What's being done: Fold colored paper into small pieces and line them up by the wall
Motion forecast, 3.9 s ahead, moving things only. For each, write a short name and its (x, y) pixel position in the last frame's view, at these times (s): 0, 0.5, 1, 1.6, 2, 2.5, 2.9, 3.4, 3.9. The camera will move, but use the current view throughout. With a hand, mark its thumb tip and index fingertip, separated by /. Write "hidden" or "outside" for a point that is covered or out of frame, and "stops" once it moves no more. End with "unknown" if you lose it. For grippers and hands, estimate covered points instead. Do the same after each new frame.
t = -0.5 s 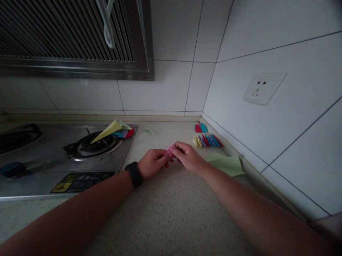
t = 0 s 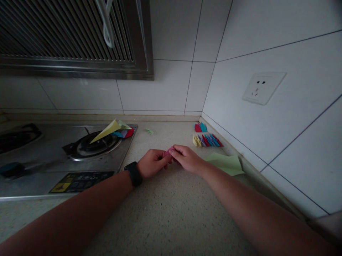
pink folded paper: (170, 151) (169, 153) (169, 154) (170, 155) (170, 156) (171, 157) (171, 155) (171, 157) (171, 159)
left hand: (173, 156)/(172, 164) (173, 155)/(171, 163) (174, 156)/(172, 165) (174, 156)/(172, 166) (175, 156)/(172, 168) (174, 159)/(175, 168) (174, 158)/(175, 168) (174, 158)/(174, 169) (175, 159)/(173, 172)

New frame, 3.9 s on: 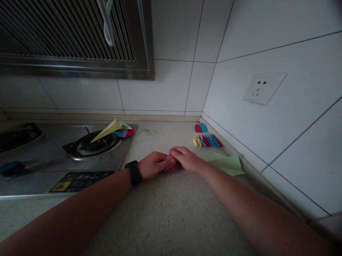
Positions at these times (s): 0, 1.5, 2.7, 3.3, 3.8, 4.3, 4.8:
left hand: (175, 159)/(173, 171) (175, 163)/(170, 174) (175, 163)/(170, 174) (175, 162)/(170, 174) (173, 155)/(171, 165) (173, 154)/(174, 163) (172, 152)/(171, 160)

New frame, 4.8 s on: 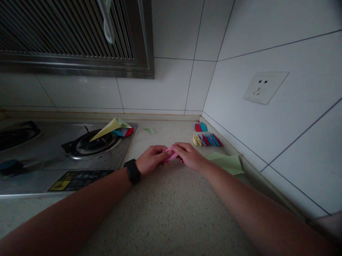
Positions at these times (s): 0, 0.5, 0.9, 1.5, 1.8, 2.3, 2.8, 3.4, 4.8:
pink folded paper: (172, 153) (170, 151) (172, 153) (171, 153) (172, 155) (168, 149) (167, 145) (166, 144) (170, 151)
left hand: (172, 151)/(171, 159) (172, 151)/(171, 159) (172, 151)/(171, 159) (170, 151)/(170, 157) (171, 152)/(170, 159) (167, 144)/(165, 148) (169, 147)/(167, 146) (168, 147)/(167, 145) (168, 146)/(167, 150)
right hand: (172, 146)/(175, 156) (172, 147)/(174, 152) (171, 147)/(173, 153) (172, 149)/(174, 152) (174, 151)/(176, 154) (173, 152)/(176, 154) (175, 148)/(177, 150) (175, 149)/(175, 149) (172, 150)/(172, 153)

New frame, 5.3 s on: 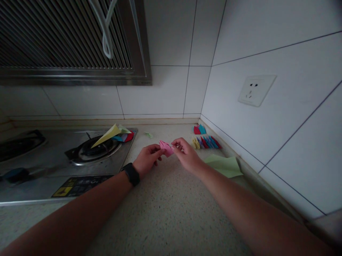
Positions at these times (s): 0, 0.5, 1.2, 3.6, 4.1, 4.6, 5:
pink folded paper: (166, 148) (176, 134) (187, 129) (190, 127) stops
left hand: (166, 150)/(166, 152) (176, 134)/(176, 136) (185, 131)/(185, 130) (183, 133)/(185, 135) (175, 168)/(178, 161) (176, 173)/(176, 166) (163, 146)/(161, 134)
right hand: (172, 147)/(172, 146) (177, 147)/(175, 146) (180, 147)/(176, 145) (179, 148)/(176, 149) (172, 155)/(168, 156) (167, 162)/(162, 162) (169, 159)/(164, 152)

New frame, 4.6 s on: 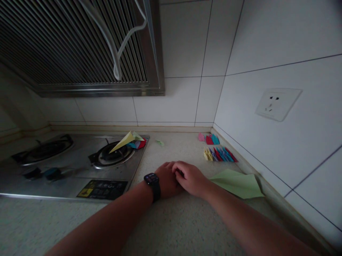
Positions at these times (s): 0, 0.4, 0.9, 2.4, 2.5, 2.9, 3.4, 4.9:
small light green folded paper: (160, 142) (160, 142) (161, 141) (188, 160) (191, 163) (181, 169) (177, 168) (177, 168)
left hand: (186, 186)/(187, 179) (174, 156)/(172, 143) (169, 152)/(166, 145) (182, 170)/(184, 164) (180, 171)/(180, 171) (174, 172)/(175, 173) (174, 171)/(176, 167) (174, 170)/(176, 172)
right hand: (178, 174)/(173, 173) (180, 171)/(175, 163) (179, 173)/(174, 163) (171, 187)/(168, 182) (177, 179)/(174, 176) (188, 172)/(187, 168) (182, 172)/(180, 169) (181, 172)/(180, 173)

